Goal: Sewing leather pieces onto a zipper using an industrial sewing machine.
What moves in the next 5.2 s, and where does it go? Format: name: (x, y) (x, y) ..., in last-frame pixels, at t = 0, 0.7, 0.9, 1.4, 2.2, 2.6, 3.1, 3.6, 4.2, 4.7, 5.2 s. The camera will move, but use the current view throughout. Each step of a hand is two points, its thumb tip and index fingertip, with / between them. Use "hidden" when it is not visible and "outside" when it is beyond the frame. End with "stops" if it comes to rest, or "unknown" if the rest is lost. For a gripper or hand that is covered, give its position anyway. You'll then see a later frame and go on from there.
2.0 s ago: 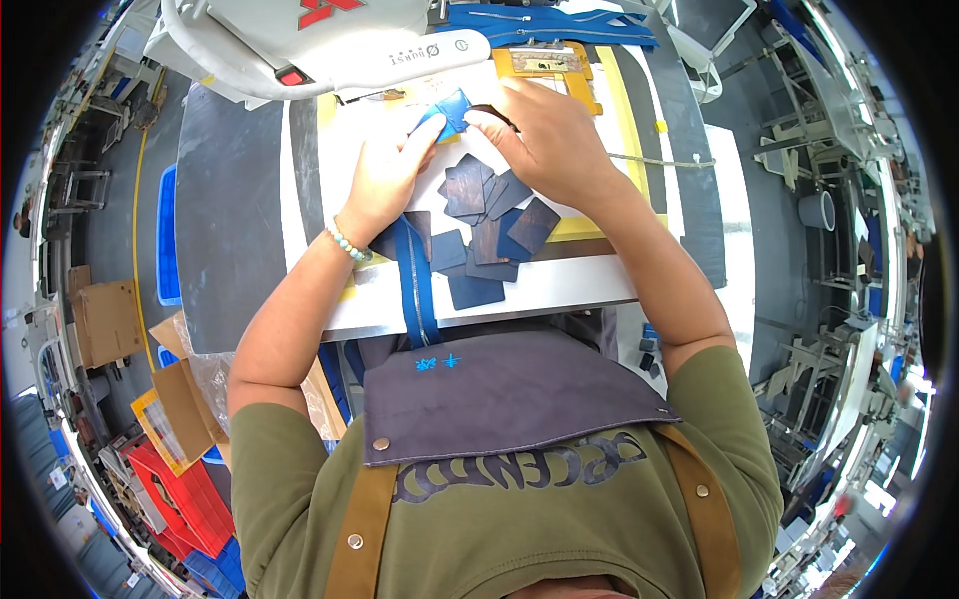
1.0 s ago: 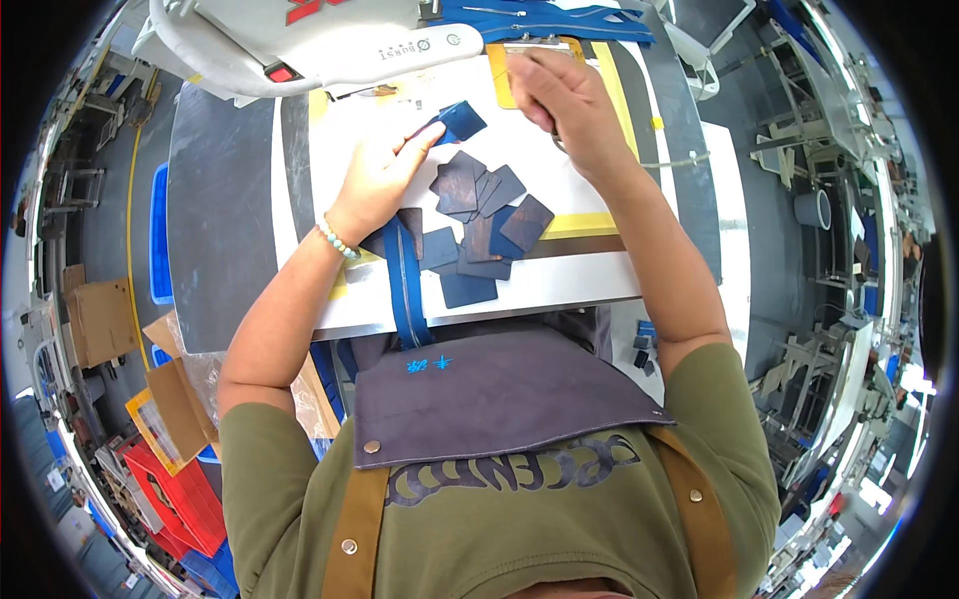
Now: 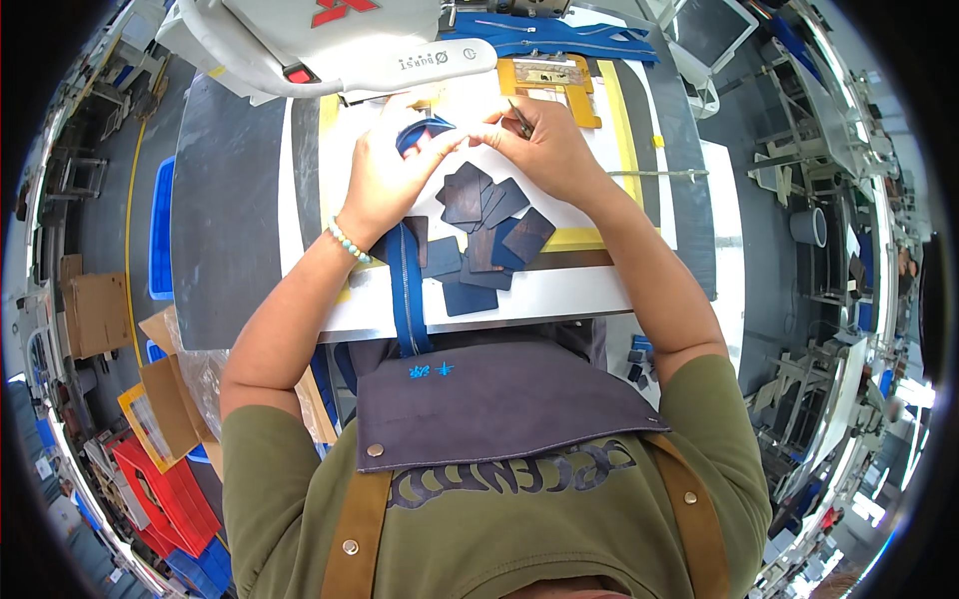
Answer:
blue zipper: (405, 270) (409, 270) (414, 267) (394, 272) (382, 273) (385, 272) (391, 269) (393, 267) (389, 269) (389, 262) (385, 263)
navy leather piece: (447, 130) (469, 155) (471, 147) (463, 134) (470, 151) (455, 157) (460, 133) (456, 133) (454, 144) (449, 118) (442, 113)
black thread snips: (520, 121) (500, 159) (499, 154) (594, 79) (540, 139) (526, 140) (554, 120) (578, 105) hidden hidden (540, 117)
left hand: (451, 143)/(444, 126) (464, 156)/(471, 146) (464, 147)/(471, 139) (438, 148)/(446, 131) (458, 163)/(464, 146) (465, 171)/(467, 159) (445, 144)/(433, 165) (450, 150)/(444, 151) (454, 155)/(450, 150) (439, 132)/(443, 146) (433, 125)/(442, 129)
right hand: (476, 135)/(483, 126) (485, 155)/(476, 143) (491, 145)/(479, 135) (548, 71)/(538, 73) (491, 146)/(491, 132) (494, 127)/(496, 148) (687, 57)/(695, 53) (535, 92)/(534, 79) (480, 139)/(484, 136) (725, 75)/(741, 80) (485, 131)/(503, 129)

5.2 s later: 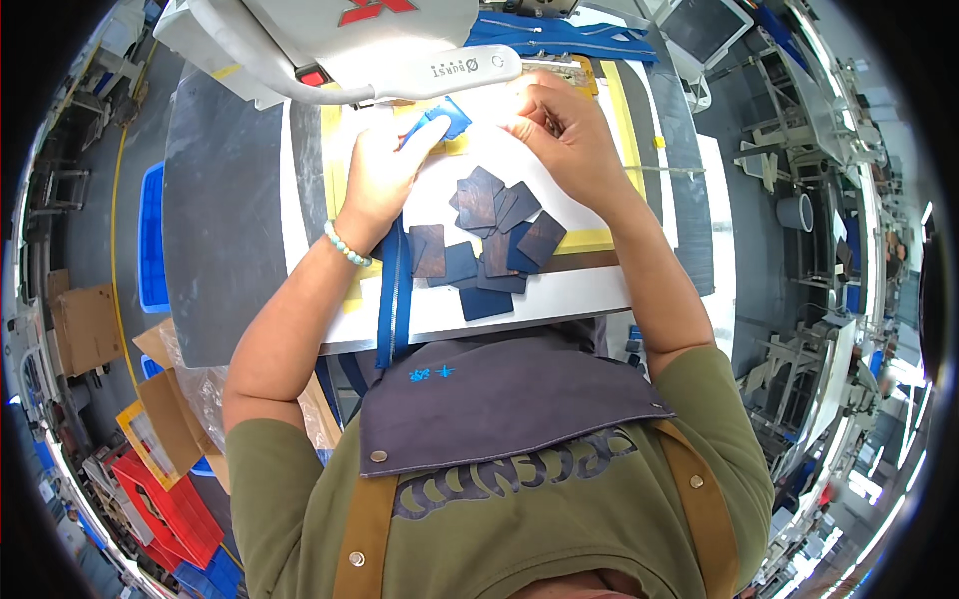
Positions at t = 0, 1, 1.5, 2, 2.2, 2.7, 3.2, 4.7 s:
navy leather piece: (451, 117) (452, 123) (447, 116) (461, 136) (438, 116) (466, 125) (511, 87) (439, 115)
black thread snips: (551, 123) (521, 163) (531, 136) (563, 151) (575, 157) (511, 149) hidden (498, 146)
left hand: (444, 130)/(451, 133) (446, 124)/(439, 149) (437, 126)/(448, 131) (454, 143)/(456, 145) (433, 121)/(443, 137) (448, 139)/(455, 165) (449, 146)/(443, 172) (445, 135)/(442, 140)
right hand: (498, 136)/(514, 134) (466, 171)/(473, 164) (486, 146)/(495, 130) (505, 174)/(486, 161) (576, 150)/(566, 139) (471, 164)/(502, 140) (518, 102)/(516, 105) (490, 152)/(492, 147)

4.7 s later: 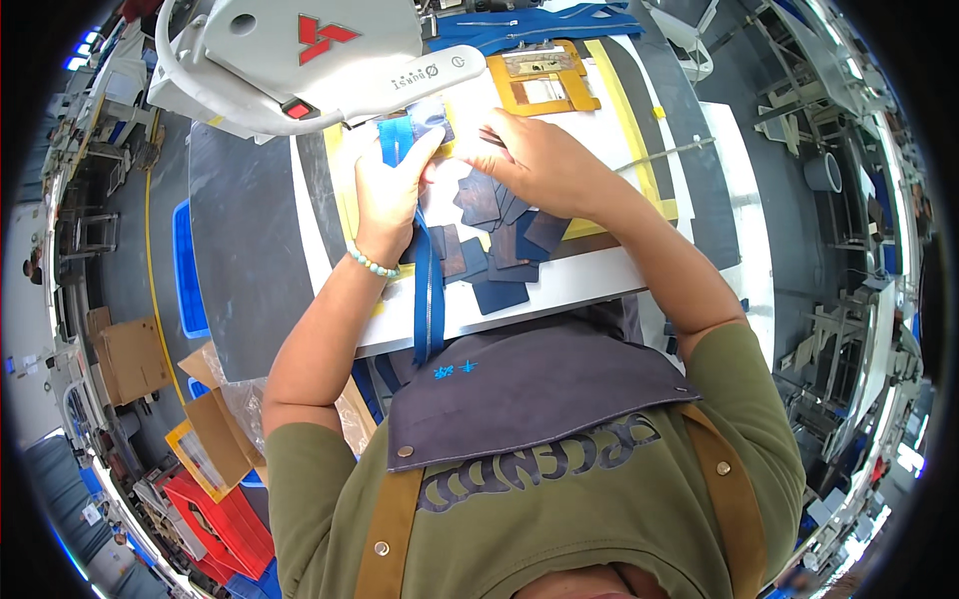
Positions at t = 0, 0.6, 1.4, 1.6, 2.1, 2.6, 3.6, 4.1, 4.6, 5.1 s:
navy leather piece: (430, 120) (446, 119) (450, 120) (453, 121) (454, 124) (443, 133) (453, 137) stops
black thread snips: (493, 141) (479, 133) hidden hidden hidden (529, 139) (509, 120) (501, 134) (612, 60) (567, 118)
left hand: (439, 138)/(438, 143) (457, 149)/(445, 140) (458, 149)/(444, 143) (458, 153)/(449, 148) (460, 148)/(460, 154) (444, 146)/(439, 143) (450, 140)/(437, 149) stops
right hand: (484, 148)/(489, 142) (483, 143)/(474, 138) (486, 143)/(480, 143) (484, 141)/(483, 146) (485, 136)/(498, 152) (494, 122)/(485, 146) (487, 126)/(496, 123) (482, 139)/(479, 122) (610, 50)/(613, 44) (528, 122)/(531, 114)

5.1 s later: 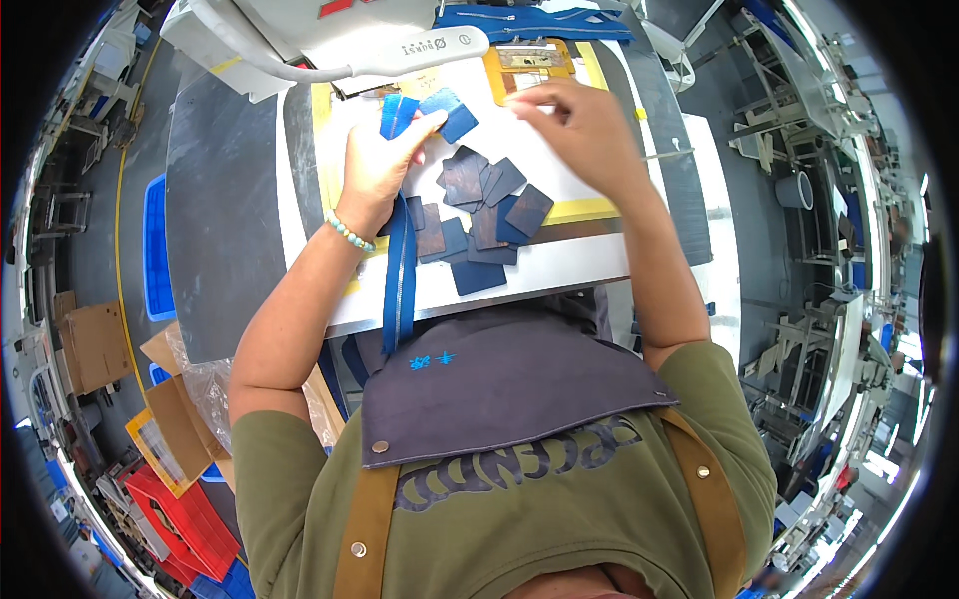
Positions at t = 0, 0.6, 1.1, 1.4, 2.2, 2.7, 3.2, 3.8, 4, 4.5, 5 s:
black thread snips: (557, 109) (512, 113) (539, 72) (534, 70) (530, 87) (527, 100) (491, 118) stops
right hand: (520, 109)/(522, 103) (493, 121)/(507, 111) (534, 79)/(532, 66) (527, 78)/(530, 68) (725, 75)/(730, 73) (516, 104)/(513, 92) (476, 123)/(464, 106) (479, 125)/(468, 112) (482, 126)/(469, 114) (475, 131)/(469, 119) (580, 88)/(583, 104)

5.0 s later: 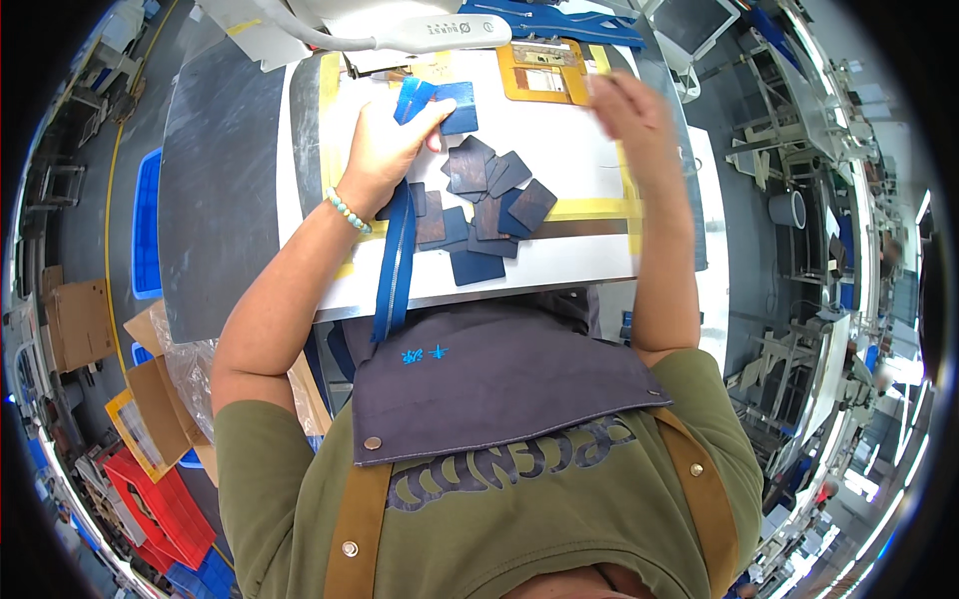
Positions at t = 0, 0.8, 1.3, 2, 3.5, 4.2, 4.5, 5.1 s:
navy leather piece: (456, 108) (464, 116) (469, 122) (472, 130) (458, 110) (457, 107) (463, 114) (471, 128)
black thread snips: (506, 111) (514, 100) (520, 110) (528, 118) (511, 90) (512, 105) (517, 107) (520, 97)
left hand: (451, 111)/(442, 127) (458, 116)/(448, 123) (462, 121)/(453, 124) (469, 125)/(459, 128) (451, 111)/(443, 116) (453, 112)/(448, 124) (457, 119)/(449, 131) (464, 124)/(456, 127)
right hand: (592, 86)/(592, 103) (514, 109)/(508, 98) (514, 113)/(507, 108) (501, 121)/(514, 128) (489, 97)/(511, 92) (482, 106)/(490, 101) (487, 108)/(491, 108) (503, 92)/(514, 124)

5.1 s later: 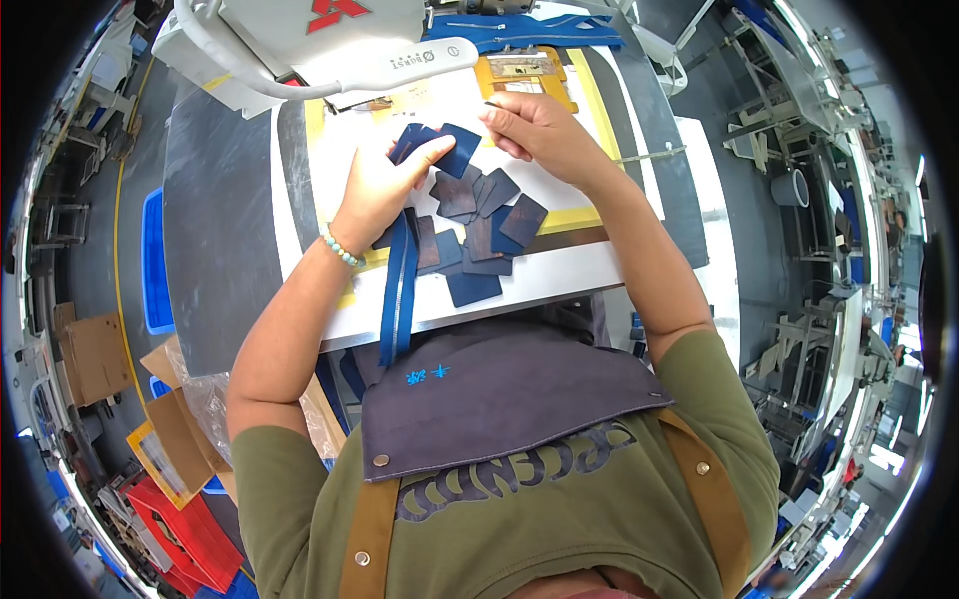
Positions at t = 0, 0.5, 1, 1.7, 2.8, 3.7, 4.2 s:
navy leather piece: (456, 150) (464, 156) (465, 159) (459, 140) (439, 134) (442, 138) (450, 142)
black thread snips: (501, 114) (514, 161) (514, 164) (658, 123) (497, 120) (500, 131) (491, 131)
right hand: (483, 111)/(498, 141) (468, 128)/(482, 161) (466, 130)/(475, 165) (691, 50)/(679, 80) (472, 138)/(492, 115) (462, 143)/(478, 137) (458, 139)/(476, 129)

